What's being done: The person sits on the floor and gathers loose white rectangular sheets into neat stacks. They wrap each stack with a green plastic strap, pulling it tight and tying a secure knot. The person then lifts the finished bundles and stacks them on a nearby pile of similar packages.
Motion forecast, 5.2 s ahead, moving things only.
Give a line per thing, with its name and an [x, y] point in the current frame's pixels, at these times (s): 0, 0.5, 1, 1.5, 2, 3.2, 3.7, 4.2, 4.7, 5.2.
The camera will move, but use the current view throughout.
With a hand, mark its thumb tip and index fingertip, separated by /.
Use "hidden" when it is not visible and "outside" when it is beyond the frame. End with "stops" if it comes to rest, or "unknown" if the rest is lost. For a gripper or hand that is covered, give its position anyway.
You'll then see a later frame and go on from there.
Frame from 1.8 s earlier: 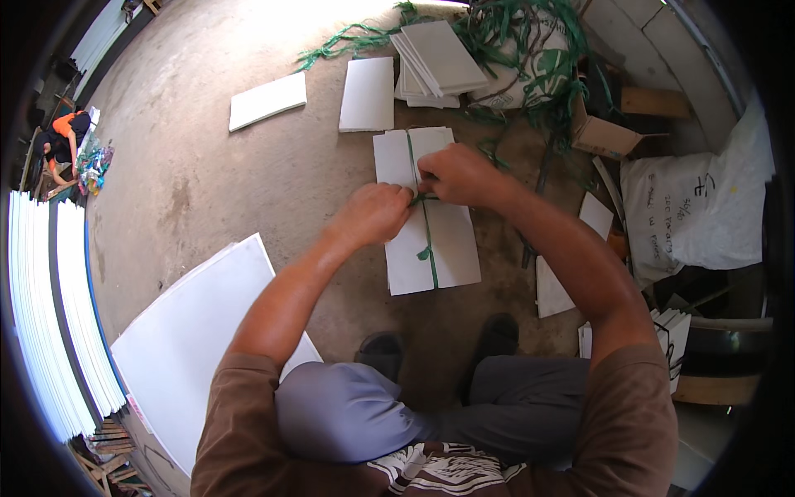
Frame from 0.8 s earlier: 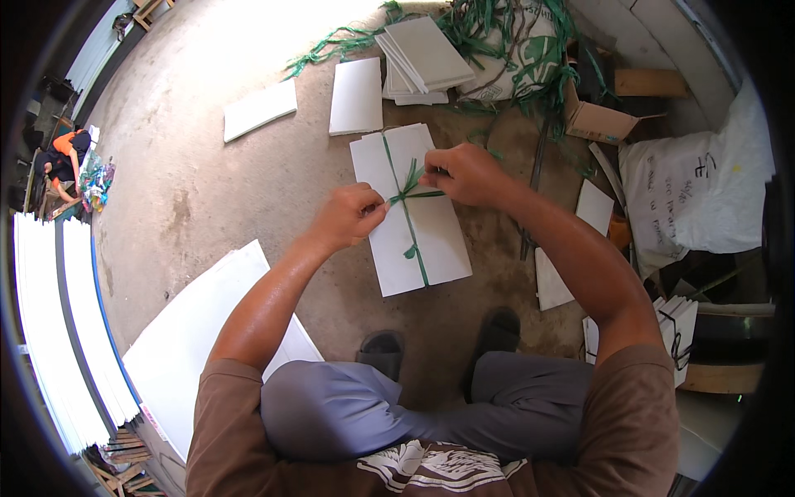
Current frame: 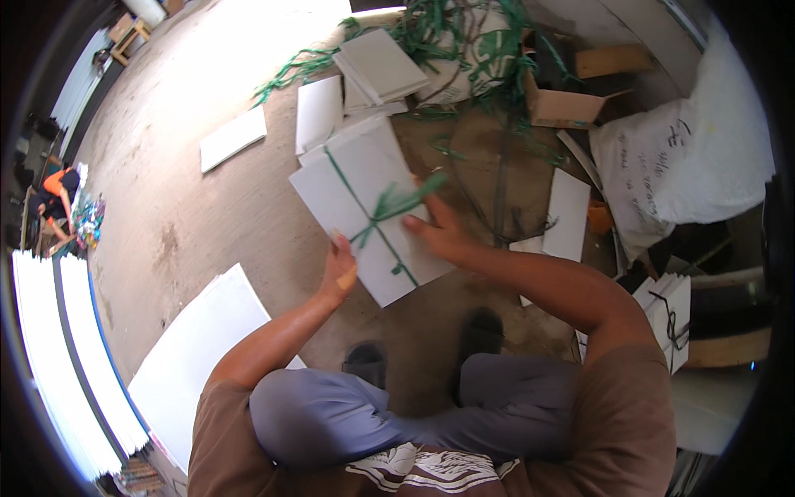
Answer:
bundle of white sheets tied with green strap: [373, 211] [363, 210] [363, 210] [391, 220] [439, 213] [530, 259] [530, 259] [575, 233] [624, 219] [612, 193]
thin stack of white rectangular sheets: [566, 215] [566, 215] [566, 215] [566, 215] [566, 215] [570, 158] [418, 141] [517, 172] [579, 175] [418, 168]
left hand: [346, 235]/[344, 220] [307, 260]/[297, 234] [291, 202]/[341, 186] [343, 176]/[385, 185] [404, 228]/[410, 229] [486, 154]/[465, 153] [408, 135]/[422, 141] [501, 145]/[506, 155] [566, 163]/[561, 168] [392, 160]/[390, 168]
right hand: [404, 220]/[413, 180] [434, 216]/[425, 193] [404, 137]/[370, 160] [445, 101]/[424, 134] [476, 218]/[473, 194] [589, 194]/[597, 186] [577, 267]/[572, 245] [616, 243]/[614, 242] [640, 226]/[654, 224] [441, 161]/[448, 160]

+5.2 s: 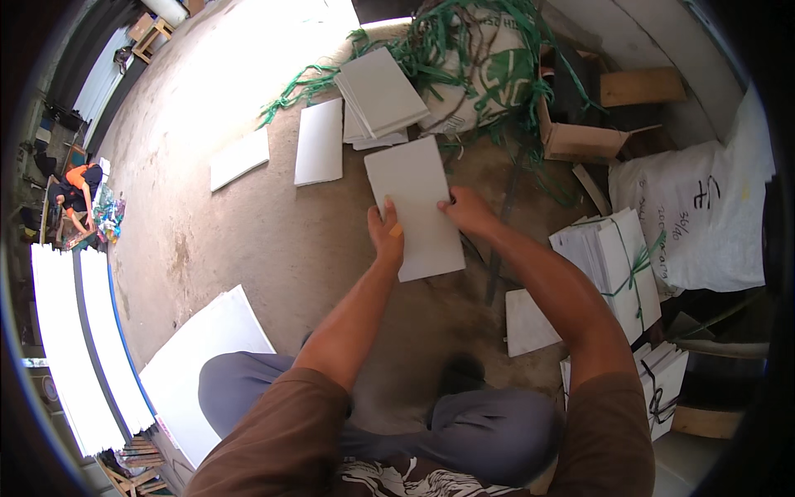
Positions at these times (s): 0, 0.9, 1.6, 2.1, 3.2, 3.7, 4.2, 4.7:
thin stack of white rectangular sheets: [415, 207] [346, 250] [318, 179] stops
grey-brown plastic strap: hidden hidden [500, 39] [500, 46] [278, 162] [244, 109] [267, 107] [259, 159]
left hand: [388, 198]/[389, 203] [330, 250]/[320, 253] [301, 186]/[289, 192] [308, 171]/[294, 173] [112, 182]/[121, 172] [249, 114]/[264, 125] [257, 123]/[277, 138] [179, 187]/[189, 178]
right hand: [439, 203]/[448, 199] [441, 63]/[446, 64] [488, 36]/[494, 37] [496, 43]/[503, 44] [496, 171]/[503, 168] [282, 118]/[292, 97] [252, 72]/[254, 101] [322, 125]/[328, 135]

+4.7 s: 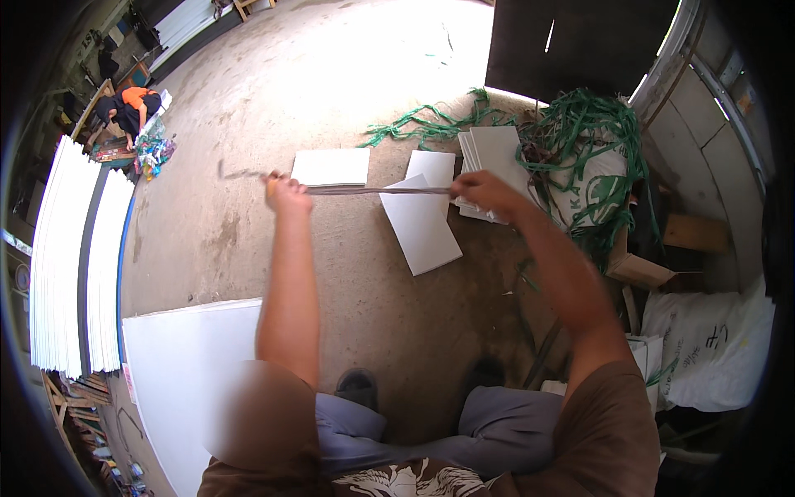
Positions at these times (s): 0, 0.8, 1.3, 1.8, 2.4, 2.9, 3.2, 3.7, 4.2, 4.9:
grey-brown plastic strap: [373, 190] [375, 169] [402, 178] [428, 155] [414, 187] [432, 182] [391, 180] [444, 179] [373, 215] [406, 205]
left hand: [262, 175]/[279, 171] [338, 159]/[343, 181] [414, 166]/[414, 189] [376, 174]/[371, 197] [408, 186]/[401, 207] [391, 185]/[382, 202] [273, 189]/[271, 198] [461, 205]/[462, 217] [304, 188]/[320, 182] [391, 181]/[400, 182]
right hand: [453, 188]/[451, 198] [471, 164]/[473, 171] [411, 178]/[417, 172] [529, 110]/[539, 119] [425, 188]/[434, 187] [473, 176]/[481, 185] [499, 178]/[504, 191] [481, 112]/[462, 123] [399, 231]/[399, 236] [430, 211]/[426, 187]

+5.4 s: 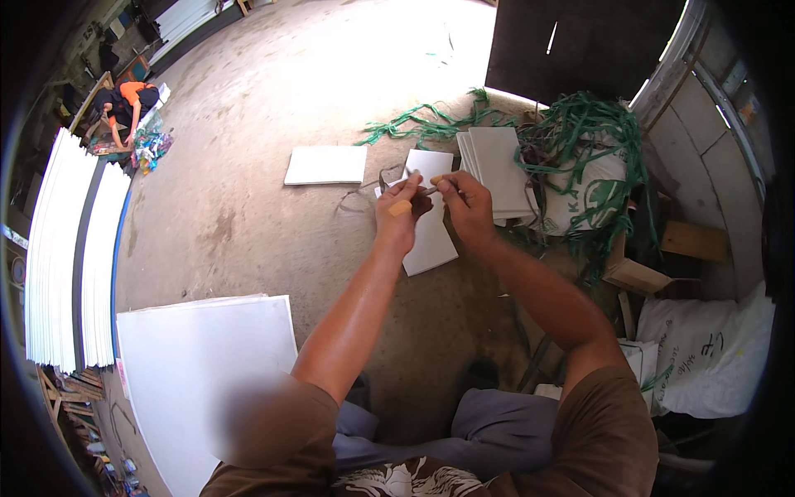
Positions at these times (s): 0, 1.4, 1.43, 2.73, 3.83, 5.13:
grey-brown plastic strap: [420, 190] [433, 197] [433, 198] [437, 191] [429, 187] [398, 146]
left hand: [413, 175]/[420, 181] [429, 197]/[430, 189] [429, 197]/[429, 188] [414, 184]/[411, 195] [441, 190]/[452, 206] [379, 128]/[390, 129]
right hand: [437, 191]/[437, 187] [438, 193]/[442, 187] [438, 194]/[441, 189] [465, 188]/[465, 186] [465, 104]/[448, 111] [433, 183]/[434, 175]

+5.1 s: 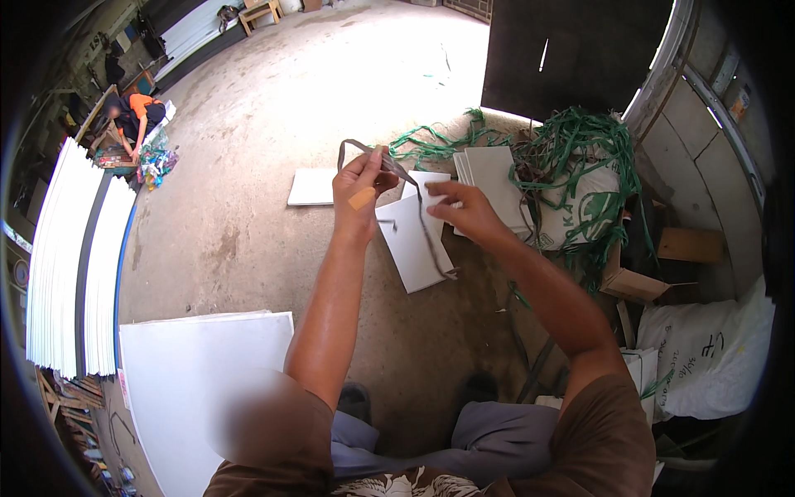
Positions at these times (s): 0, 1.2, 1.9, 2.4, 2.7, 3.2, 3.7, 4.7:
grey-brown plastic strap: [395, 168] [424, 185] [422, 196] stops
left hand: [377, 151]/[387, 151] [423, 177]/[421, 185] [415, 178]/[418, 191] [417, 177]/[419, 184] [417, 177]/[419, 187] stops
right hand: [429, 202]/[430, 195] [431, 169]/[429, 173] [427, 186]/[426, 187] [426, 185]/[426, 191] [425, 186]/[426, 190] [428, 189]/[429, 193] [429, 177]/[428, 186] [424, 192]/[428, 191]

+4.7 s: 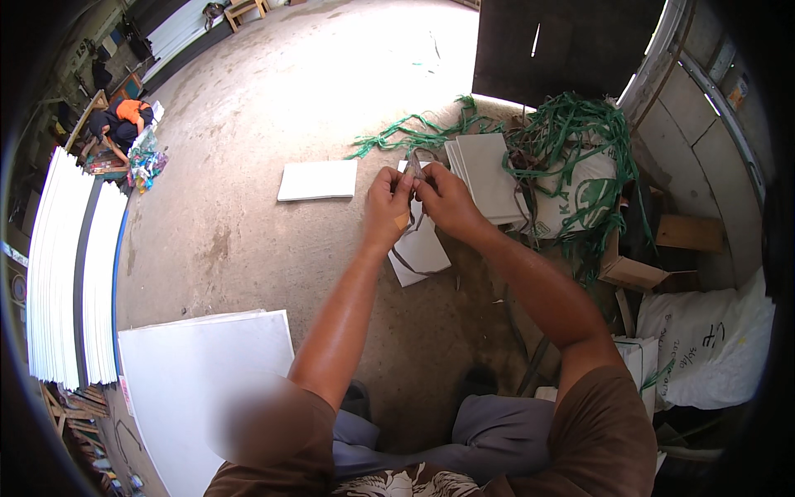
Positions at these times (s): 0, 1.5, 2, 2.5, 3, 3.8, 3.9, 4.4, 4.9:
thin stack of white rectangular sheets: [415, 242] [415, 242] [415, 242] [398, 237] [379, 304] [388, 312] [388, 312] [390, 313] [397, 323]
thin stack of white rectangular sheets: [418, 194] [418, 194] [418, 194] [418, 194] [418, 194] [407, 198] [402, 194] [394, 212] [383, 311]
grey-brown plastic strap: [414, 189] [418, 285] [416, 320] [322, 317] stops
left hand: [410, 173]/[409, 184] [242, 282]/[224, 288] [273, 309]/[259, 320] [377, 280]/[364, 278] [372, 308]/[365, 318] [378, 320]/[363, 327] [376, 319]/[363, 325] [372, 303]/[357, 305] [371, 305]/[376, 322]
right hand: [415, 183]/[419, 182] [654, 256]/[660, 258] [622, 258]/[627, 253] [430, 248]/[446, 240] [408, 326]/[420, 321] [414, 228]/[431, 224] [415, 223]/[433, 214] [429, 227]/[442, 217] [414, 337]/[426, 332]

